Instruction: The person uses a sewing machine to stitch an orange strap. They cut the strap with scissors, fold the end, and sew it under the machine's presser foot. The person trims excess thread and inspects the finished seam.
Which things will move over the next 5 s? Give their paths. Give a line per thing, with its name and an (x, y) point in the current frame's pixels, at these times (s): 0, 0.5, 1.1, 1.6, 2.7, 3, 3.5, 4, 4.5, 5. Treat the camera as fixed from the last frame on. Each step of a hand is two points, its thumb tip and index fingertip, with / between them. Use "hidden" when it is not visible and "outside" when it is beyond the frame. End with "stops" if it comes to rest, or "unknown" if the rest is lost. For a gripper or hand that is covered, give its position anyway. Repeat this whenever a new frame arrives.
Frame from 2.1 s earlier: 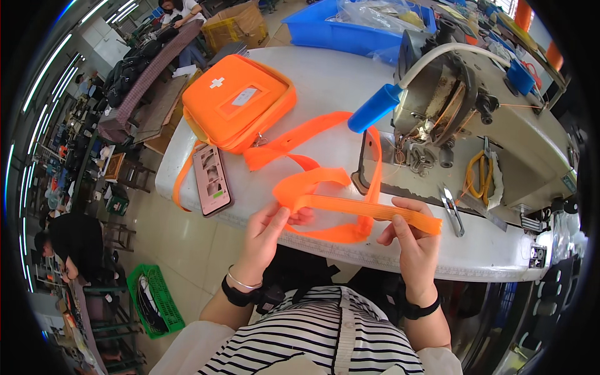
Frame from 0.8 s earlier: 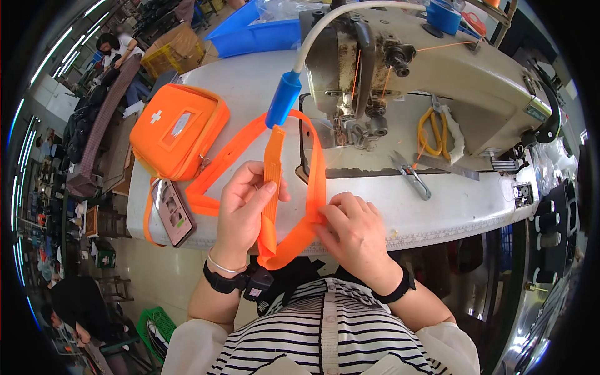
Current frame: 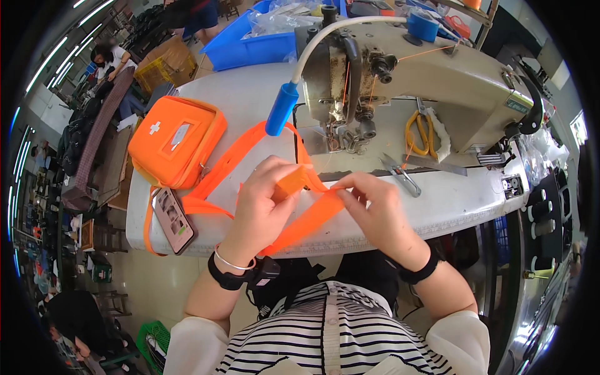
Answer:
orange webbing strap: (307, 216) (313, 187) (277, 166) (274, 168) (274, 171) stops
left hand: (299, 190)/(304, 168) (328, 175)/(319, 165) (300, 206)/(300, 193) (305, 219)/(301, 205) (303, 224)/(308, 210) (304, 223)/(305, 209) (304, 222)/(304, 210) (304, 223)/(304, 211) (305, 227)/(306, 214) (305, 230)/(307, 217)
right hand: (339, 196)/(340, 187) (341, 155)/(334, 159) (358, 171)/(337, 151) (342, 175)/(325, 145) (343, 176)/(335, 143) (343, 182)/(339, 150) (341, 179)/(337, 138) (340, 176)/(335, 144) (322, 168)/(327, 151) (311, 186)/(313, 152)

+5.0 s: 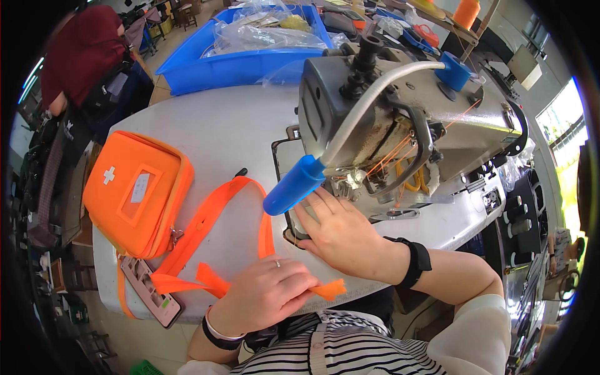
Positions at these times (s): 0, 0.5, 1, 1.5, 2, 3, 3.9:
orange webbing strap: (265, 236) (247, 234) (290, 270) (296, 257) (303, 258) (304, 259) (308, 264)
left hand: (309, 294)/(311, 283) (305, 290)/(302, 275) (303, 262)/(300, 246) (312, 261)/(293, 245) (306, 257)/(299, 249) (303, 255)/(297, 248) (307, 259)/(306, 247)
right hand: (303, 240)/(302, 203) (266, 217)/(243, 189) (315, 261)/(310, 257) (321, 245)/(315, 247) (332, 244)/(324, 244) (324, 254)/(324, 246) (338, 255)/(343, 247)

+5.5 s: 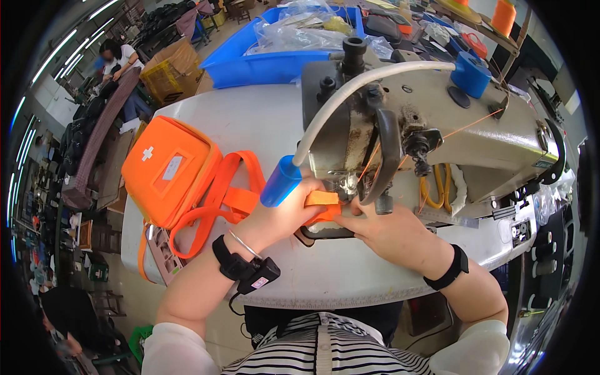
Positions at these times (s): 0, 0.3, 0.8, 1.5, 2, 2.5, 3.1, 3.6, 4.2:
left hand: (319, 206)/(322, 194) (315, 225)/(332, 209) (308, 223)/(326, 213) (315, 220)/(329, 210) (319, 220)/(332, 208) (319, 219)/(331, 210) (316, 227)/(330, 218) (318, 226)/(331, 216) (320, 223)/(332, 211)
right hand: (365, 229)/(345, 219) (363, 235)/(347, 227) (367, 232)/(352, 226) (367, 228)/(345, 218) (368, 225)/(351, 220) (368, 227)/(348, 218) (370, 218)/(365, 200) (366, 219)/(354, 201) (367, 219)/(361, 213)

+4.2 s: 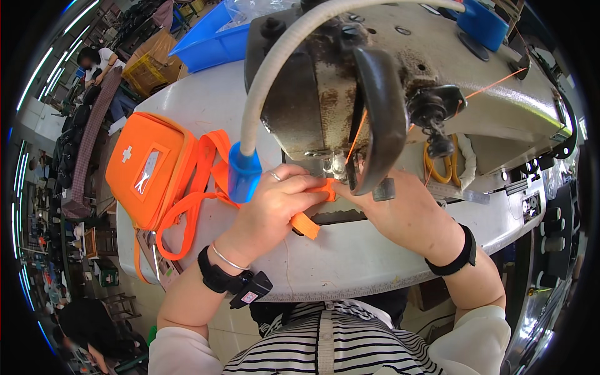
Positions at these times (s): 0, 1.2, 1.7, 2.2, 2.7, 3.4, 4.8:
black sewing machine handwheel: (567, 134) (567, 134) (567, 134) (567, 134) (567, 134) (567, 134) (567, 117)
left hand: (313, 208)/(324, 194) (303, 190)/(320, 180) (304, 190)/(322, 181) (306, 187)/(322, 176) (304, 188)/(322, 175) (298, 188)/(321, 171) (282, 154)/(283, 140)
right hand: (366, 199)/(359, 192) (368, 185)/(344, 167) (371, 189)/(341, 170) (370, 187)/(343, 169) (370, 186)/(345, 171) (370, 187)/(346, 168) (567, 115)/(565, 99)

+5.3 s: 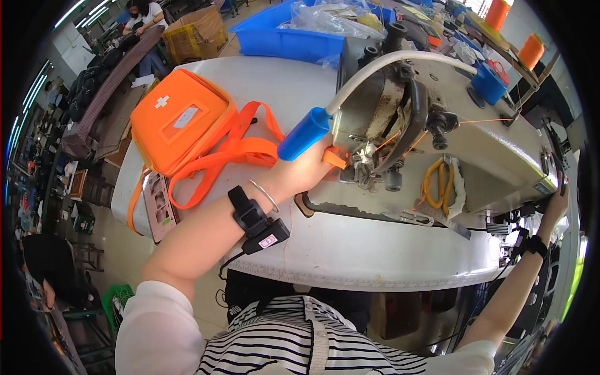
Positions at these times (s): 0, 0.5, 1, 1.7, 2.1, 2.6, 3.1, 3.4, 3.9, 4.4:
orange webbing strap: (246, 150) (238, 157) (241, 132) (218, 181) (224, 184) (220, 194) (244, 190) (252, 187) (258, 190) (260, 197)
metal thread snips: (410, 217) (410, 217) (410, 217) (398, 217) (301, 239) (327, 229) (342, 231) (325, 232) (318, 247) (318, 251)
black sewing machine handwheel: (557, 167) (559, 168) (555, 187) stops
left hand: (326, 156)/(332, 149) (316, 134)/(313, 129) (237, 113)/(244, 113) (271, 199)/(273, 197) (273, 208)/(274, 205) (286, 211)/(287, 208) (299, 215)/(300, 212) (303, 217)/(306, 213) (309, 228)/(312, 227) (307, 228)/(315, 227)
right hand: (559, 190)/(560, 170) (561, 188)/(561, 167) (558, 161)/(561, 162) (405, 228)/(403, 214) (311, 226)/(285, 246) (339, 218)/(317, 233) (317, 238)/(324, 240) (319, 244)/(316, 238) (322, 248)/(325, 257) (326, 253)/(327, 267)

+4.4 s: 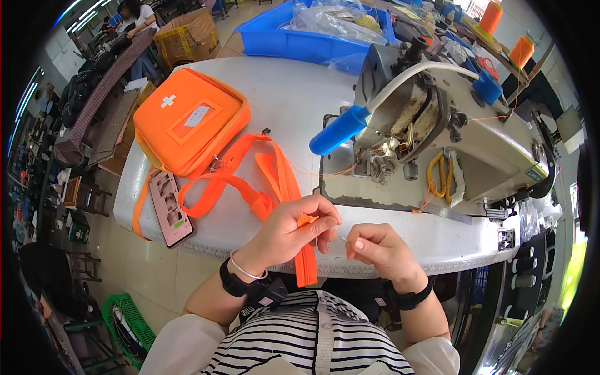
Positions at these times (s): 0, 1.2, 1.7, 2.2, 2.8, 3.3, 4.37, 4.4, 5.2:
orange webbing strap: (283, 192) (285, 191) (313, 234) (328, 257) (303, 244) (293, 208) (296, 224) (295, 225) (321, 241)
metal thread snips: (345, 240) (408, 195) stops
left hand: (331, 219)/(338, 219) (75, 170)/(133, 85) (128, 234)/(102, 194) (194, 284)/(204, 296) (140, 181)/(138, 160) (155, 154)/(161, 137) (175, 146)/(189, 133) (173, 146)/(188, 133) (214, 163)/(237, 165)
right hand: (350, 242)/(349, 256) (378, 213)/(375, 208) (393, 209)/(392, 201) (393, 217)/(396, 210) (405, 206)/(401, 200) (411, 202)/(407, 199) (389, 213)/(387, 205) (389, 215)/(387, 207) (397, 250)/(381, 240)

